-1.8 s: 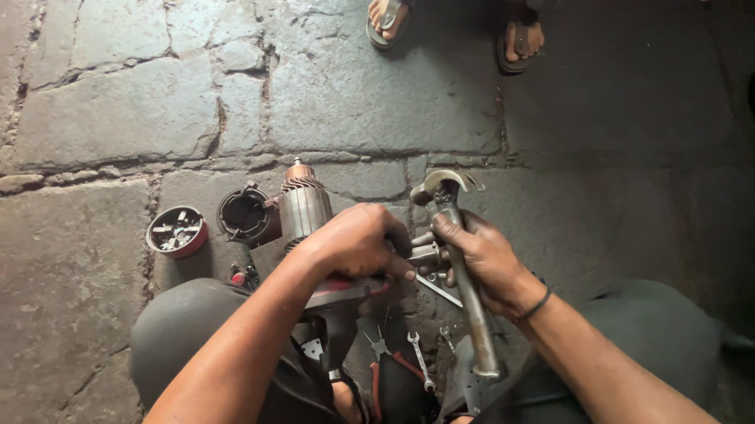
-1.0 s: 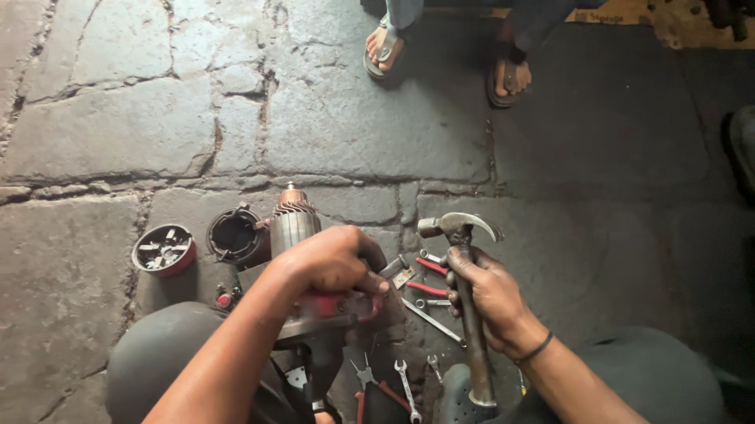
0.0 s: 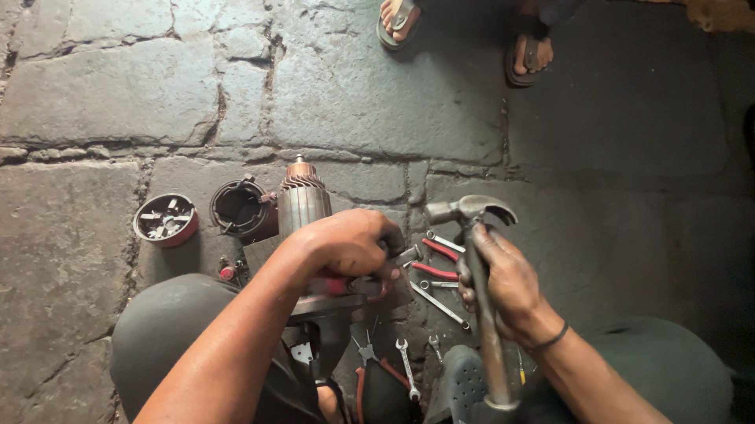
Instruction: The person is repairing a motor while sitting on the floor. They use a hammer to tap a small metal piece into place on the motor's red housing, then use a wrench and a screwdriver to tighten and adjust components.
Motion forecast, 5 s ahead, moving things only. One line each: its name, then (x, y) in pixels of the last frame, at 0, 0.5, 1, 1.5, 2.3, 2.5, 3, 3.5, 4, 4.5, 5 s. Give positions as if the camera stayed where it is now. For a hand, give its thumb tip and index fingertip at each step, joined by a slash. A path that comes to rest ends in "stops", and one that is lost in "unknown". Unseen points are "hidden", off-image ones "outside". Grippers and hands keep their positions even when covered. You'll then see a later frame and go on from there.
right hand: (477, 230)/(465, 250) (469, 234)/(459, 255) (462, 237)/(449, 251) (480, 229)/(463, 248) (480, 230)/(465, 249) (475, 233)/(461, 253) (482, 229)/(464, 249) (467, 238)/(453, 252) (480, 226)/(466, 249) (466, 237)/(458, 253) (480, 229)/(463, 245)

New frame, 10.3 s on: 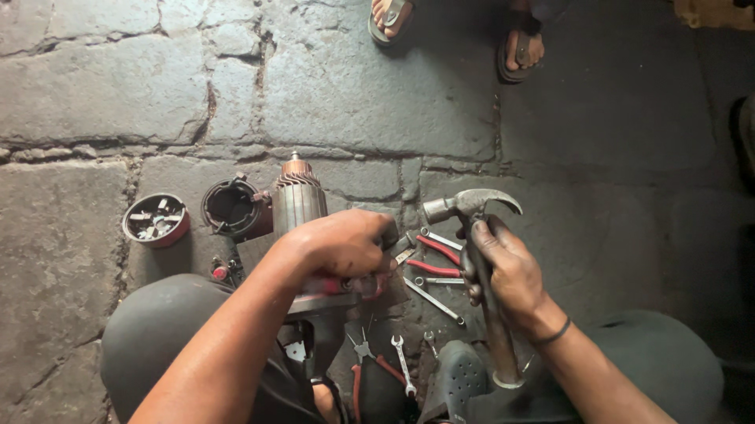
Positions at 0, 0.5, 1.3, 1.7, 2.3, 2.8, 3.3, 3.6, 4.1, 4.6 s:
right hand: (481, 223)/(460, 239) (475, 223)/(459, 243) (466, 231)/(459, 252) (470, 227)/(452, 240) (461, 228)/(449, 245) (465, 227)/(448, 238) (465, 230)/(452, 242) (469, 226)/(453, 236) (461, 230)/(449, 243) (463, 229)/(453, 247)

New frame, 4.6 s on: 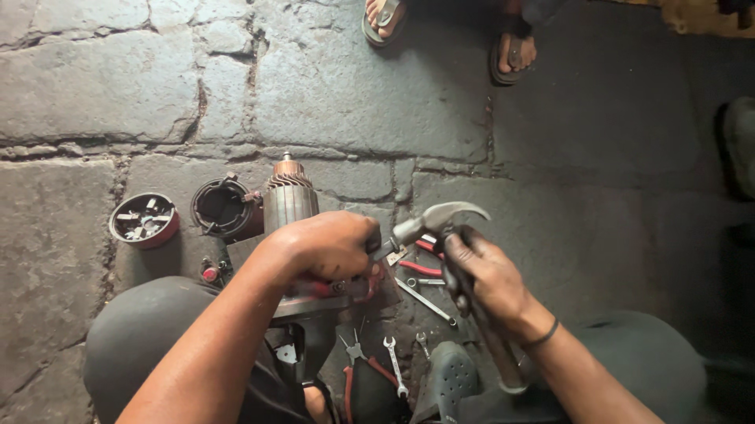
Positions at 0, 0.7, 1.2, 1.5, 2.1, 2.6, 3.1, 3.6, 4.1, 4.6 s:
steel claw hammer: (467, 287) (467, 287) (472, 279) (475, 280) (455, 278) (445, 270) (480, 292) (580, 423) outside (506, 366)
dark metal chisel: (380, 252) (385, 251) (378, 248) (387, 212) (353, 241) (300, 302) (292, 275) (341, 212) (304, 229) (340, 240)
left hand: (369, 270)/(365, 252) (377, 271)/(370, 254) (374, 268)/(368, 247) (391, 234)/(384, 217) (372, 219)/(369, 220) (298, 254)/(306, 266) (278, 228)/(288, 238) (326, 162)/(342, 172) (285, 170)/(292, 187) (349, 200)/(357, 205)
right hand: (457, 232)/(447, 249) (459, 232)/(445, 243) (463, 225)/(454, 245) (462, 219)/(464, 234) (443, 218)/(447, 232) (440, 220)/(440, 232) (471, 235)/(470, 250) (589, 338)/(575, 359) (590, 398)/(580, 404) (486, 302)/(491, 310)

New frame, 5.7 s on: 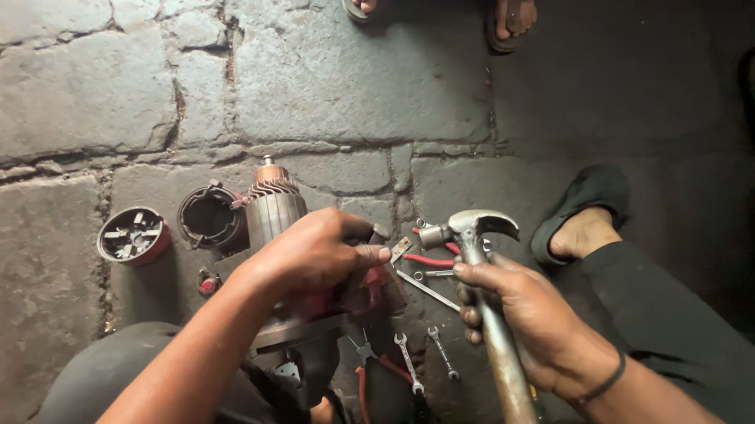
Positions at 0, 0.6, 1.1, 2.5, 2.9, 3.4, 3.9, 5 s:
steel claw hammer: (488, 309) (473, 310) (478, 304) (486, 306) (482, 306) (473, 306) (409, 355) (567, 301)
dark metal chisel: (368, 245) (376, 250) (383, 255) (377, 242) (380, 246) (378, 248) hidden hidden
left hand: (389, 256)/(371, 245) (392, 272)/(375, 256) (391, 277)/(370, 261) (386, 255)/(368, 250) (389, 261)/(373, 254) (389, 270)/(365, 264) (371, 275)/(373, 263) outside/(463, 415)
right hand: (460, 264)/(463, 271) (455, 250)/(446, 266) (466, 248)/(448, 266) (469, 237)/(449, 258) (465, 243)/(447, 266) (457, 252)/(447, 270) (423, 422)/(388, 348) (583, 226)/(556, 229)

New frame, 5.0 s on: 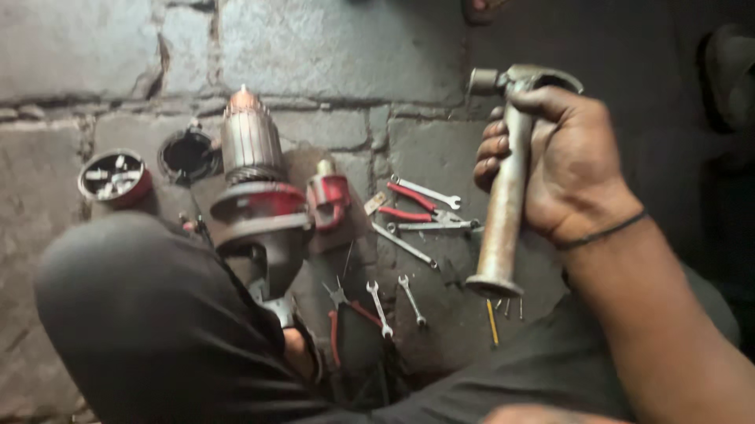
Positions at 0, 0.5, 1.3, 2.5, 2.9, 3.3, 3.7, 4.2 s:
steel claw hammer: (512, 173) (507, 181) (485, 178) (434, 203) (430, 202) (431, 201) (429, 211) (436, 202)
dark metal chisel: hidden hidden (430, 298) (338, 170) (337, 174) (351, 170) (349, 166) (347, 166)
left hand: (434, 295)/(424, 285) (456, 238)/(445, 225) (421, 348)/(420, 314) (353, 161)/(345, 158) (354, 165)/(348, 160) (352, 173)/(351, 170) (354, 173)/(346, 169) (355, 170)/(338, 169)
right hand: (522, 96)/(503, 110) (519, 98)/(502, 114) (491, 123)/(484, 137) (395, 153)/(405, 168) (401, 144)/(401, 169) (416, 135)/(410, 158) (417, 141)/(405, 168) (422, 133)/(412, 158)

